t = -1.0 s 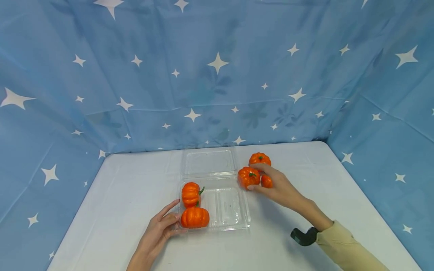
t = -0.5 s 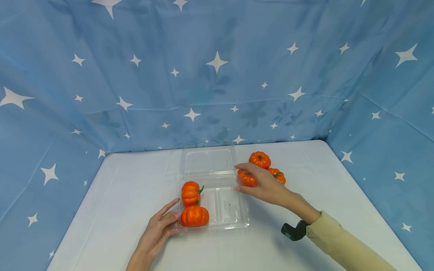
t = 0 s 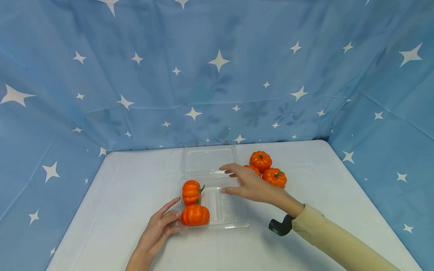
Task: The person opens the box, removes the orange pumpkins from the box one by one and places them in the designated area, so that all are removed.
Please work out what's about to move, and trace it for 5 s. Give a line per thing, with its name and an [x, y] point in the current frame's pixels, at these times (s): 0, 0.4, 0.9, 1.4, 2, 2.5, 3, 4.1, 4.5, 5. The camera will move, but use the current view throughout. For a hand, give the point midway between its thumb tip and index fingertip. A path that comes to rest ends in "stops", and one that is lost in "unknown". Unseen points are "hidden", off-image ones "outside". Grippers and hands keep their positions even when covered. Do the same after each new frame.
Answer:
small orange pumpkin: [191, 192] [191, 192] [191, 192] [191, 192] [190, 191] [192, 191] [192, 191] [200, 186] [209, 186] [224, 187]
right hand: [224, 181] [216, 185] [210, 193] [205, 195] [200, 196] [194, 192] [194, 191] [202, 187] [211, 186] [228, 188]

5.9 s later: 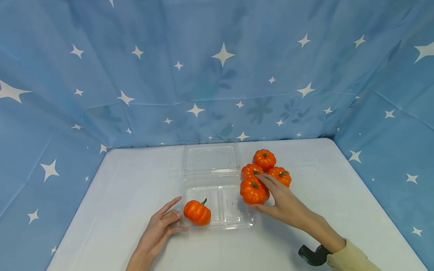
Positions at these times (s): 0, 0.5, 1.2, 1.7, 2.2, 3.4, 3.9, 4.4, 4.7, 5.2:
small orange pumpkin: [254, 191] [263, 193] [268, 196] [263, 197] stops
right hand: [258, 193] [268, 193] [272, 198] [267, 199] [265, 199] [216, 205] [204, 213] stops

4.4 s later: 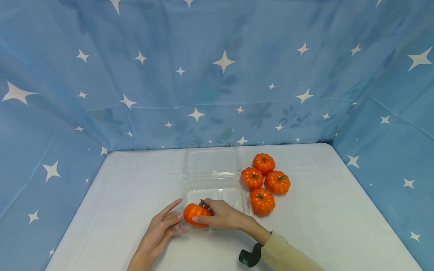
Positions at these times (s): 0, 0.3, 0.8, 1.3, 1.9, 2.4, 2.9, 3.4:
small orange pumpkin: [197, 215] [198, 214] [201, 211] [205, 211] [216, 208] [237, 208] [265, 205] [290, 204]
right hand: [199, 215] [199, 214] [201, 213] [207, 212] [220, 210] [242, 211] [271, 208] [294, 208]

